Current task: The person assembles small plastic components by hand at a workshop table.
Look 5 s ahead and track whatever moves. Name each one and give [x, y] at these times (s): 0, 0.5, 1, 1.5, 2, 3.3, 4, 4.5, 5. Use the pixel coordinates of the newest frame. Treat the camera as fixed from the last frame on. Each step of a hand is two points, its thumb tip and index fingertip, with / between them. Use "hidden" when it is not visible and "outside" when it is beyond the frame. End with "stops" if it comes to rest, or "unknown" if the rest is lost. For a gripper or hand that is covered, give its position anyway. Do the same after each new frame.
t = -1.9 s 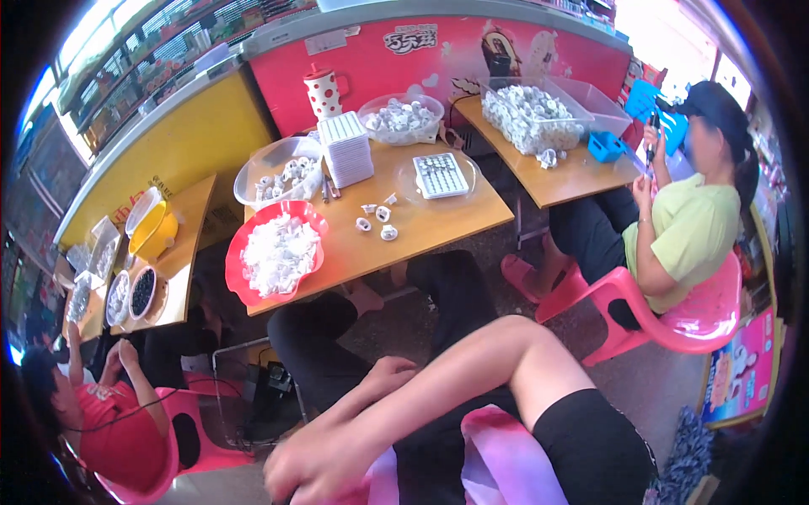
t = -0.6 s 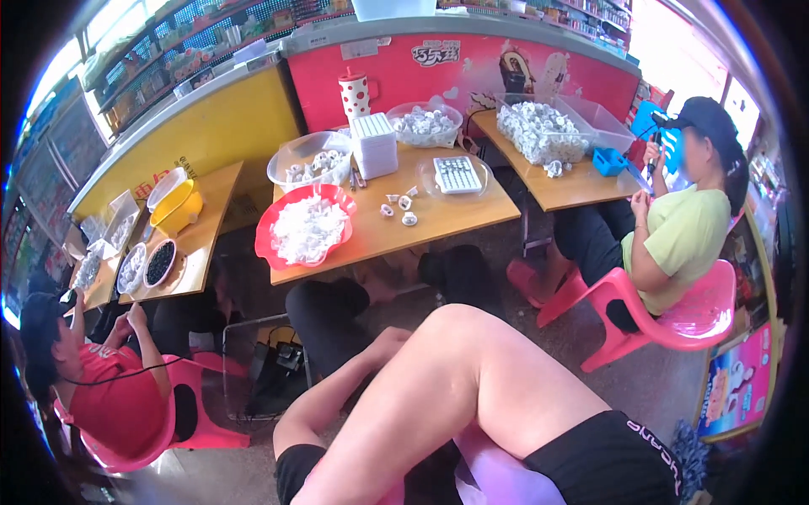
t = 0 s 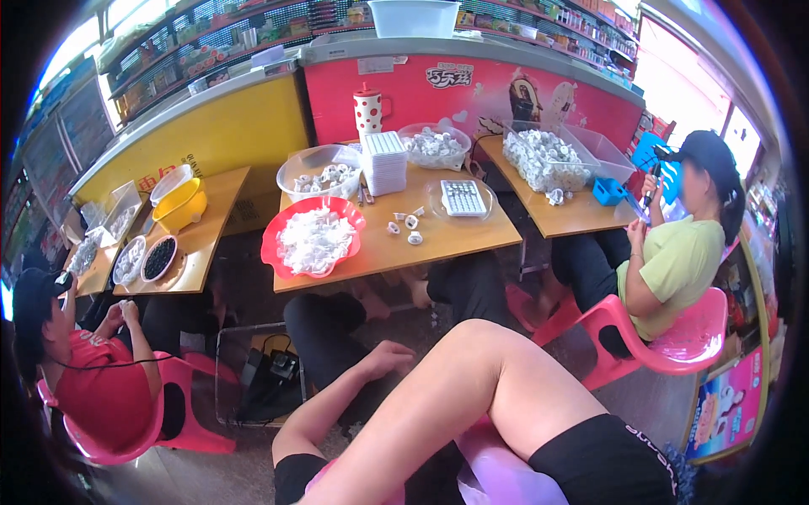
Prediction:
round white plastic housing: [415, 237] [415, 237] [415, 237] [416, 248] [426, 251] [410, 290] [428, 346] [423, 341] [422, 350]
left hand: [411, 358]/[415, 356] [412, 351]/[416, 348] [397, 330]/[403, 325] [404, 291]/[406, 281] [427, 256]/[427, 240] [398, 286]/[414, 281] [426, 329]/[432, 343] [419, 323]/[435, 328] [425, 333]/[437, 323]
right hand: outside outside [421, 247]/[420, 236] [421, 239]/[421, 242] [434, 246]/[430, 244] [448, 207]/[448, 203] [445, 349]/[438, 336] [438, 350]/[432, 321] [430, 361]/[423, 327]

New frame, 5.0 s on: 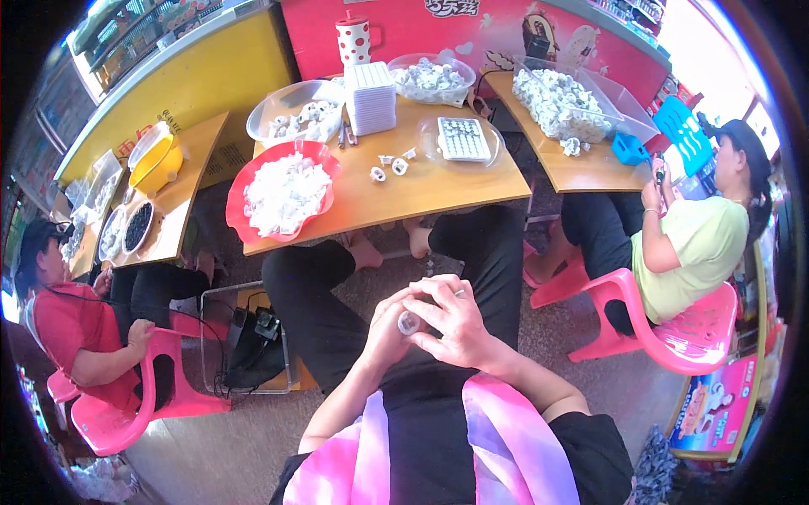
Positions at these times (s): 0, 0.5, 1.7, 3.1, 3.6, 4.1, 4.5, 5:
round white plastic housing: [408, 323] [411, 314] [398, 297] [403, 306] [403, 308] [391, 311] [378, 301] [380, 304]
left hand: [414, 302]/[429, 291] [394, 281]/[426, 276] [384, 294]/[398, 285] [391, 299]/[406, 289] [396, 302]/[413, 296] [380, 305]/[389, 305] [375, 297]/[384, 294] [372, 302]/[385, 288]
right hand: [417, 339]/[409, 301] [421, 326]/[417, 303] [458, 135]/[454, 132] [418, 308]/[412, 298] [413, 309]/[414, 303] [405, 316]/[403, 310] [366, 226]/[366, 222] [312, 179]/[309, 177]

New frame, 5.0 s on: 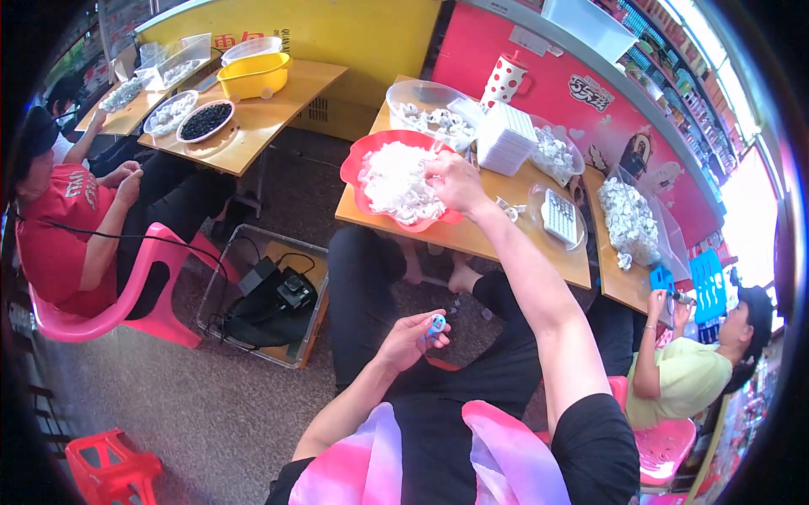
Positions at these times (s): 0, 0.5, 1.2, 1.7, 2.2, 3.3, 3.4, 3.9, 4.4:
round white plastic housing: [436, 324] [432, 319] [453, 323] [458, 329] [459, 329] [467, 337] [466, 339] stops
small white plastic cover: hidden hidden [514, 244] [512, 243] [514, 248] [472, 338] [471, 341] [463, 339] [462, 342]
left hand: [430, 320]/[444, 311] [424, 314]/[436, 307] [438, 311]/[458, 311] [445, 316]/[464, 317] [447, 315]/[462, 314] [452, 322]/[469, 322] [453, 322]/[470, 320] [459, 336]/[466, 328] [459, 338]/[466, 332]
right hand: [431, 182]/[428, 178] [524, 251]/[523, 252] [517, 248]/[516, 244] [513, 250]/[511, 238] [519, 254]/[518, 251] [474, 345]/[474, 331] [471, 344]/[471, 332] stops

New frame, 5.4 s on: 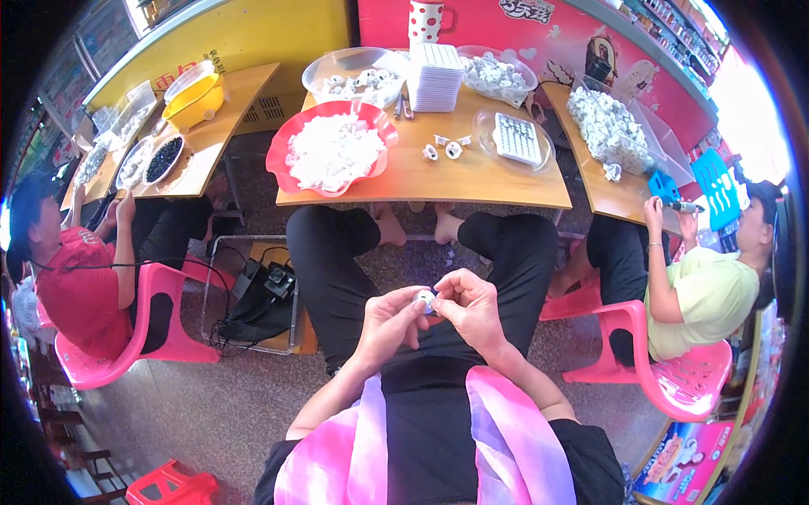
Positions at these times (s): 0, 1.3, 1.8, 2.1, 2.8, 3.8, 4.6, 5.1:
round white plastic housing: [441, 140] [441, 140] [441, 140] [441, 140] [441, 140] [441, 140] [441, 142] [431, 222]
left hand: [423, 301]/[430, 291] [422, 305]/[433, 291] [419, 305]/[431, 286] [425, 301]/[433, 292] [427, 301]/[433, 293] [422, 278]/[424, 265] [420, 280]/[422, 272] [405, 231]/[432, 211]
right hand: [433, 297]/[437, 290] [435, 303]/[434, 301] [437, 306]/[431, 297] [435, 304]/[429, 298] [435, 302]/[432, 297] [518, 128]/[516, 128] [450, 149]/[447, 146] [451, 246]/[441, 229]

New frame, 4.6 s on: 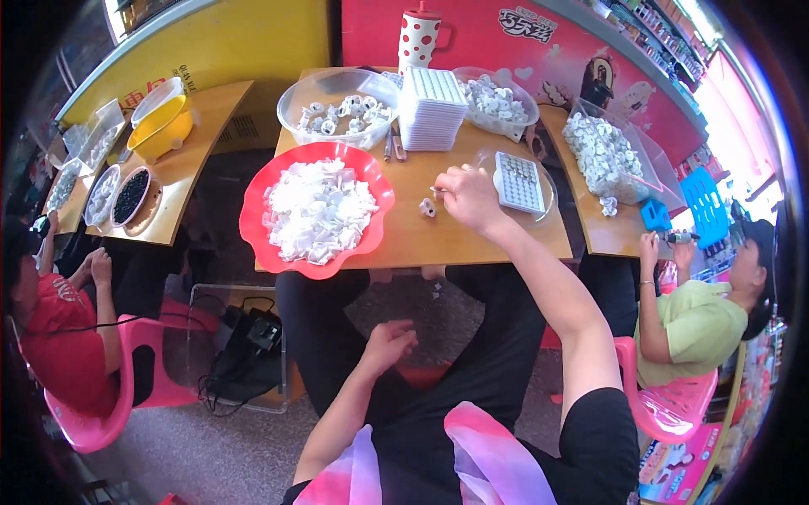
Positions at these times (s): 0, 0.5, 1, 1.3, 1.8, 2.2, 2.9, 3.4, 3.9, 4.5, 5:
round white plastic housing: [437, 192] [440, 324] [429, 337] [431, 337] [427, 342] [433, 349] [432, 353] [440, 361] [441, 366] [429, 354] [420, 344]
left hand: [412, 332]/[413, 321] [407, 320]/[434, 290] [412, 336]/[422, 310] [414, 337]/[423, 313] [411, 340]/[423, 319] [415, 341]/[429, 325] [414, 343]/[433, 326] [421, 344]/[443, 340] [424, 345]/[446, 342] unknown
right hand: [445, 195]/[441, 191] [456, 330]/[447, 319] [494, 279]/[492, 272] [530, 171]/[526, 167] [515, 180]/[512, 176] [512, 185]/[512, 181] [518, 173]/[520, 170] [455, 364]/[454, 348] [452, 365]/[447, 358] [519, 171]/[515, 165] [516, 178]/[514, 173]

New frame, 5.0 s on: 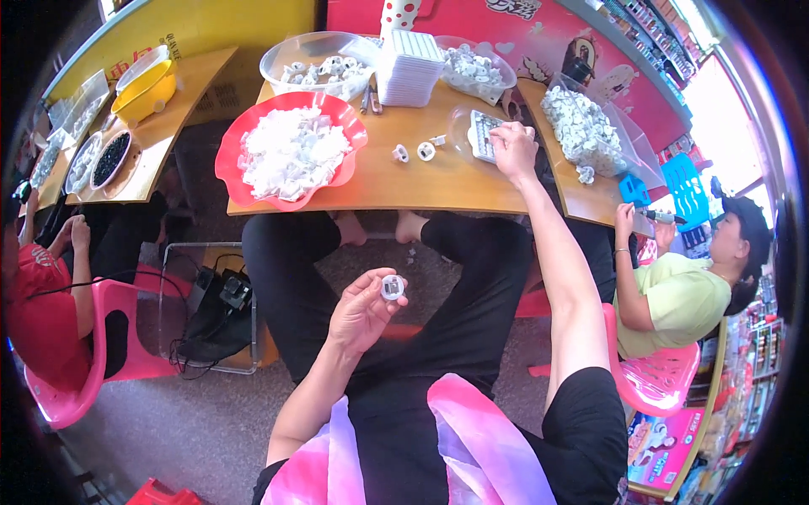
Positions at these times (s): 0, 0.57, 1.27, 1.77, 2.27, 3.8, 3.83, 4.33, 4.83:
round white plastic housing: [392, 287] [400, 289] [409, 300] [404, 294] [403, 295] [390, 300] [391, 300] [384, 301] [387, 306]
left hand: [374, 279]/[392, 273] [382, 284]/[400, 272] [395, 292]/[411, 281] [392, 290]/[406, 279] [389, 289]/[405, 279] [392, 297]/[405, 292] [391, 297]/[404, 292] [388, 293]/[400, 297] [377, 291]/[391, 296]
right hand: [493, 139]/[490, 135] [485, 148]/[488, 145] [421, 306]/[421, 295] [415, 308]/[414, 294] [416, 308]/[413, 286] [412, 305]/[408, 296] [412, 305]/[410, 297] [397, 311]/[396, 299] [395, 315]/[391, 302]

